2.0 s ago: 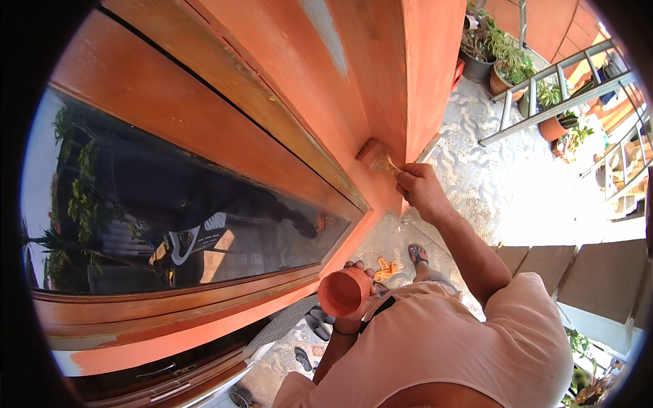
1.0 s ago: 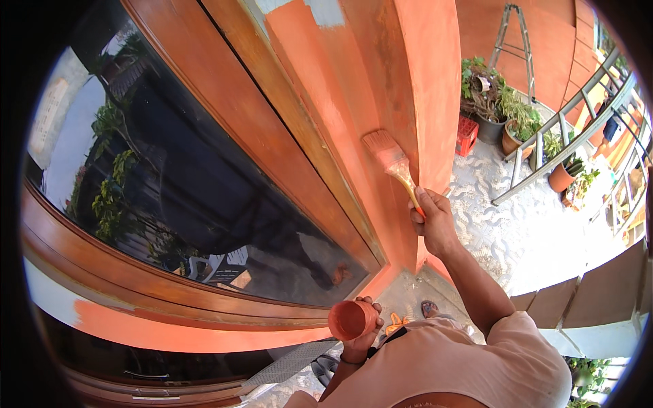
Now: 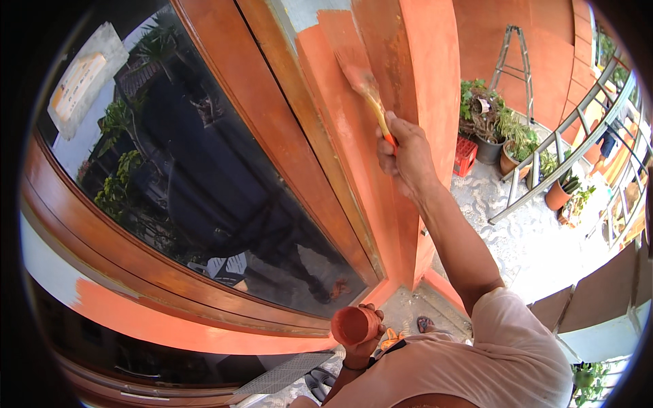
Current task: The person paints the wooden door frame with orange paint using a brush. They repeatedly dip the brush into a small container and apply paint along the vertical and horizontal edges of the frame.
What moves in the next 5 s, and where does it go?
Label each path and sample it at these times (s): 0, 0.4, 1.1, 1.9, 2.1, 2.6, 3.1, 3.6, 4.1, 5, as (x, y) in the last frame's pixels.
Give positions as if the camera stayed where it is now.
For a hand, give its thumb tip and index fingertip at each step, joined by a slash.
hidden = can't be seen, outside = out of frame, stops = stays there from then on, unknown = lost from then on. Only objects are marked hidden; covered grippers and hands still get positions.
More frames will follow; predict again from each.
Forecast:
paintbrush with orange-tipped handle: (372, 98) (362, 55) (380, 153) (401, 256) (397, 259) (416, 193) (405, 228) (399, 200) (400, 243) (413, 293)
small orange paint container: (354, 325) (351, 326) (345, 330) (341, 342) (342, 343) (349, 344) (339, 353) (337, 353) (335, 359) (337, 354)
left hand: (342, 319)/(361, 307) (339, 320)/(358, 308) (332, 323)/(350, 311) (330, 332)/(349, 318) (332, 331)/(350, 317) (329, 332)/(351, 319) (320, 341)/(341, 328) (319, 342)/(338, 328) (316, 350)/(336, 336) (320, 341)/(340, 329)
right hand: (390, 111)/(379, 132) (386, 71)/(372, 86) (397, 162)/(386, 183) (407, 263)/(406, 274) (403, 263)/(404, 273) (419, 214)/(413, 214) (408, 240)/(409, 250) (401, 213)/(400, 220) (399, 253)/(403, 259) (412, 301)/(412, 296)

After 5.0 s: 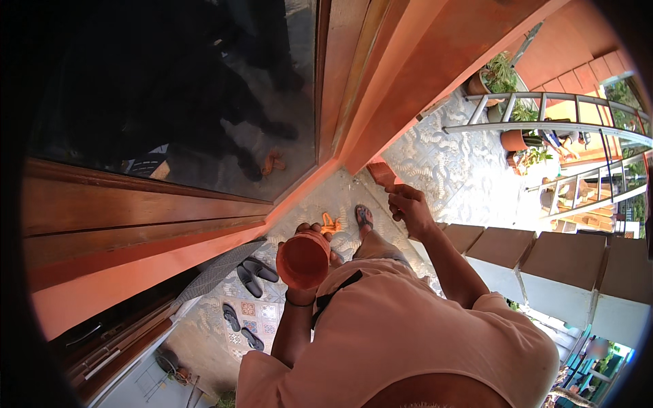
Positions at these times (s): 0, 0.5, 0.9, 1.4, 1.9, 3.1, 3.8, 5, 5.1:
paintbrush with orange-tipped handle: (391, 185) (417, 164) (415, 144) (391, 115) (386, 116) (386, 119) (456, 79) (489, 9) outside
small orange paint container: (303, 260) (312, 254) (306, 251) (280, 264) (290, 255) (282, 247) (295, 233) stops
left hand: (279, 244)/(306, 226) (292, 238)/(316, 218) (282, 230)/(314, 214) (271, 240)/(293, 224) (280, 230)/(305, 217) (275, 223)/(298, 211) (275, 207)/(308, 203) (270, 217)/(301, 214) (272, 216)/(302, 214)
right hand: (391, 196)/(387, 188) (426, 160)/(417, 157) (414, 144)/(419, 140) (384, 115)/(388, 114) (379, 121)/(384, 120) (380, 128)/(386, 126) (447, 82)/(452, 73) (475, 15)/(484, 15) outside

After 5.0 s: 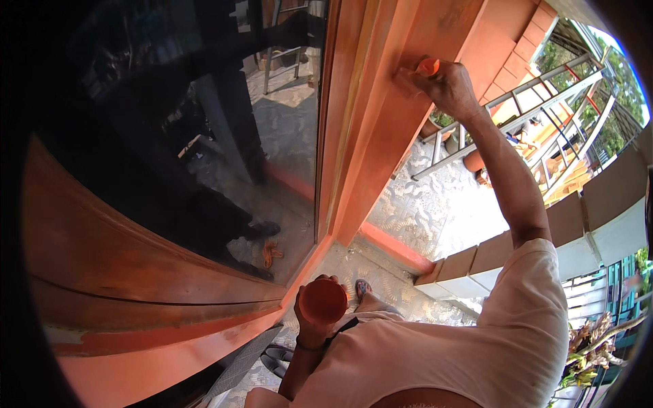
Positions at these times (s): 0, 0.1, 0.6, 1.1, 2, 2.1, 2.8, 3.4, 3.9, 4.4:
paintbrush with orange-tipped handle: (418, 70) (440, 24) (440, 19) (409, 133) (434, 73) (421, 106) (358, 204) (371, 191) (393, 162) (395, 157)
small orange paint container: (322, 302) (324, 299) (319, 300) (320, 295) (315, 301) (320, 303) (310, 316) (315, 307) (319, 307) (320, 311)
left hand: (298, 287)/(325, 278) (300, 286)/(325, 278) (295, 288)/(320, 279) (298, 283)/(324, 274) (296, 287)/(320, 278) (299, 289)/(324, 280) (293, 301)/(313, 288) (299, 291)/(321, 277) (305, 291)/(325, 278) (296, 292)/(324, 280)
right hand: (411, 80)/(416, 76) (437, 29)/(441, 29) (440, 18)/(442, 8) (407, 135)/(409, 131) (437, 73)/(434, 63) (414, 124)/(412, 118) (358, 208)/(354, 204) (372, 195)/(368, 189) (390, 168)/(391, 163) (388, 162)/(392, 158)

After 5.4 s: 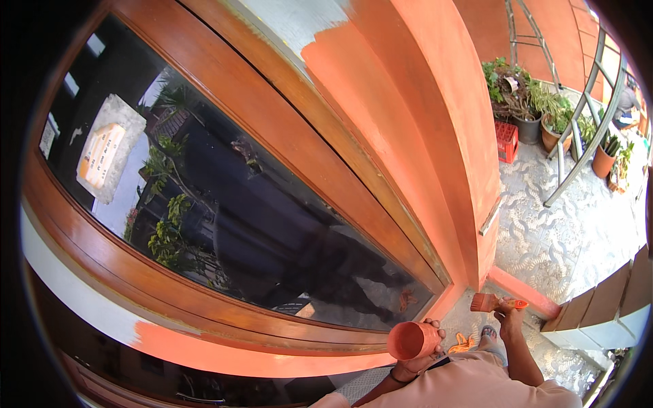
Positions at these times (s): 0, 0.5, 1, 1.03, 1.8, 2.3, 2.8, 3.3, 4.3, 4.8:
paintbrush with orange-tipped handle: (500, 304) (520, 264) (515, 269) (514, 268) (480, 281) (469, 285) (478, 283) (493, 281) (509, 276) (515, 268)
small orange paint container: (412, 341) (448, 324) (450, 318) (449, 320) (423, 346) (420, 349) (424, 352) (421, 353) (426, 343) (426, 340)
left hand: (405, 329)/(428, 322) (441, 311)/(463, 306) (437, 312)/(459, 298) (436, 314)/(457, 300) (409, 347)/(426, 326) (404, 347)/(419, 327) (403, 345)/(424, 329) (407, 340)/(426, 324) (420, 328)/(435, 313) (419, 325)/(437, 312)
right hand: (501, 300)/(505, 299) (527, 257)/(524, 261) (526, 255)/(518, 264) (523, 254)/(516, 263) (479, 275)/(479, 275) (467, 284)/(466, 282) (475, 284)/(474, 281) (489, 284)/(489, 282) (504, 278)/(504, 274) (511, 269)/(513, 263)

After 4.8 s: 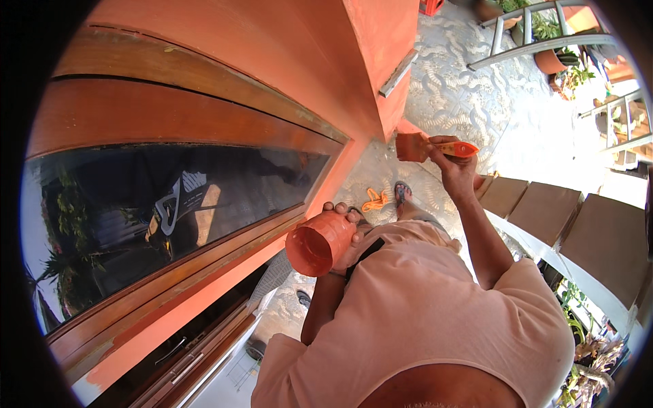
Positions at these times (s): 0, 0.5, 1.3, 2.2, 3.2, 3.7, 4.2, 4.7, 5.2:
paintbrush with orange-tipped handle: (434, 148) (438, 128) (404, 74) outside (450, 77) (424, 76) hidden hidden outside
small orange paint container: (319, 245) (325, 239) (323, 242) (327, 236) (337, 255) (346, 262) (378, 245) (382, 237) (381, 234)
left hand: (306, 226)/(326, 205) (312, 220)/(335, 200) (310, 225)/(331, 205) (315, 221)/(334, 202) (322, 240)/(347, 223) (331, 254)/(344, 229) (362, 240)/(373, 217) (365, 233)/(375, 212) (363, 231)/(374, 207)
right hand: (428, 148)/(430, 140) (432, 124)/(436, 123) (390, 71)/(398, 74) outside (446, 79)/(454, 72) (428, 86)/(422, 75) unknown

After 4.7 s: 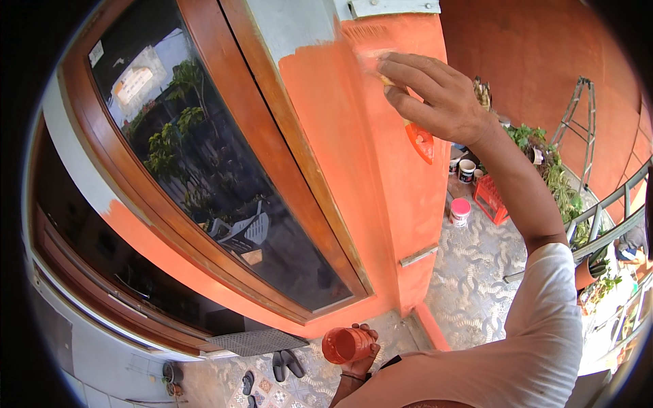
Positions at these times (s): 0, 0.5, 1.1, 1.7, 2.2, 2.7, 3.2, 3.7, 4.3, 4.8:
paintbrush with orange-tipped handle: (396, 87) (406, 160) (433, 216) (455, 122) (427, 205) (421, 248) (418, 263) (411, 290) (440, 248) (444, 231)
right hand: (400, 92)/(400, 90) (408, 172)/(412, 175) (438, 225)/(433, 220) (449, 126)/(448, 123) (427, 212)/(430, 214) (424, 256)/(429, 256) (423, 271)/(426, 271) (417, 299)/(415, 296) (441, 256)/(440, 253) (450, 237)/(444, 236)

